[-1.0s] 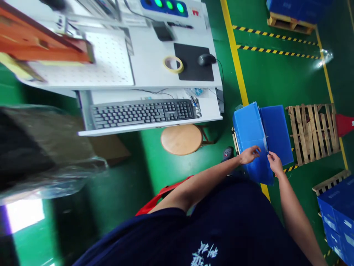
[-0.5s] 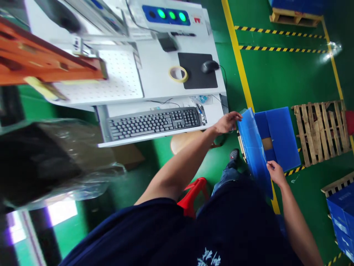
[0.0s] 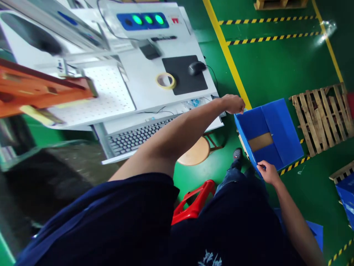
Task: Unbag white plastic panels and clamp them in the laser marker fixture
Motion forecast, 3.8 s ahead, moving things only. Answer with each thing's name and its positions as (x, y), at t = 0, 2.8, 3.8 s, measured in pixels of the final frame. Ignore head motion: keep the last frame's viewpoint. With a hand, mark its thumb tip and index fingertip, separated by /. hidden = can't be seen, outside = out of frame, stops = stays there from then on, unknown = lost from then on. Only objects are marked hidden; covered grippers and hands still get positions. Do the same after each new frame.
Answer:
blue corrugated plastic box: (268, 137) (278, 139) (265, 136)
left hand: (241, 113)/(242, 112) (281, 133)/(280, 130) (217, 228)/(221, 218)

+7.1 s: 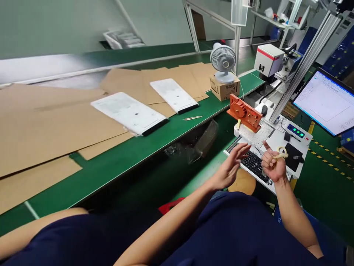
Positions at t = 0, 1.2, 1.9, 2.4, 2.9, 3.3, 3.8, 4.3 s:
left hand: (241, 161)/(247, 145) (255, 149)/(262, 145) (264, 161)/(266, 150) (252, 163)/(261, 155) (250, 154)/(257, 142) (260, 193)/(275, 165) (253, 164)/(257, 144) (260, 160)/(261, 139)

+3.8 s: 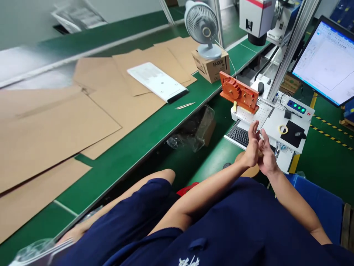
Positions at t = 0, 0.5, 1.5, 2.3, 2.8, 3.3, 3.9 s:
left hand: (253, 140)/(255, 120) (260, 135)/(259, 113) (242, 130)/(262, 108) (255, 128)/(257, 128) (263, 139)/(267, 136) (261, 141)/(266, 138) (259, 137)/(261, 138)
right hand: (263, 138)/(260, 128) (265, 137)/(253, 131) (253, 129)/(253, 131) (270, 127)/(268, 122) (274, 128)/(274, 123) (270, 135)/(279, 123) (271, 134)/(278, 123)

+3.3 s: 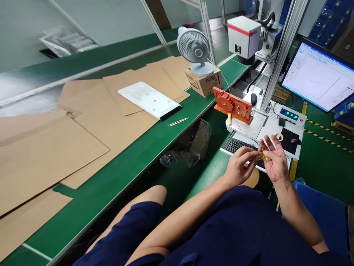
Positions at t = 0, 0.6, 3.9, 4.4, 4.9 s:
blue corrugated plastic box: (326, 220) (326, 220) (326, 220) (326, 220) (295, 200)

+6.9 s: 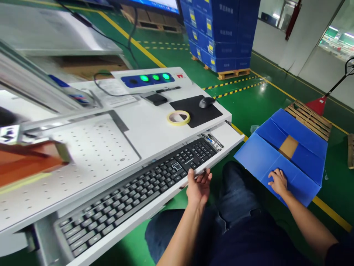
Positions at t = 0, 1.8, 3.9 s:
blue corrugated plastic box: (287, 154) (284, 157) (278, 165)
left hand: (192, 171)/(200, 170) (271, 136)/(270, 134) (269, 136)/(270, 135)
right hand: (270, 183)/(269, 178) (315, 104)/(321, 101) (293, 123)/(298, 124)

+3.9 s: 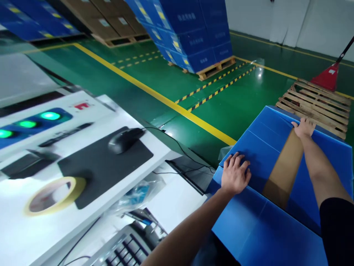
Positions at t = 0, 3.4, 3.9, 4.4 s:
blue corrugated plastic box: (282, 185) hidden hidden (269, 234)

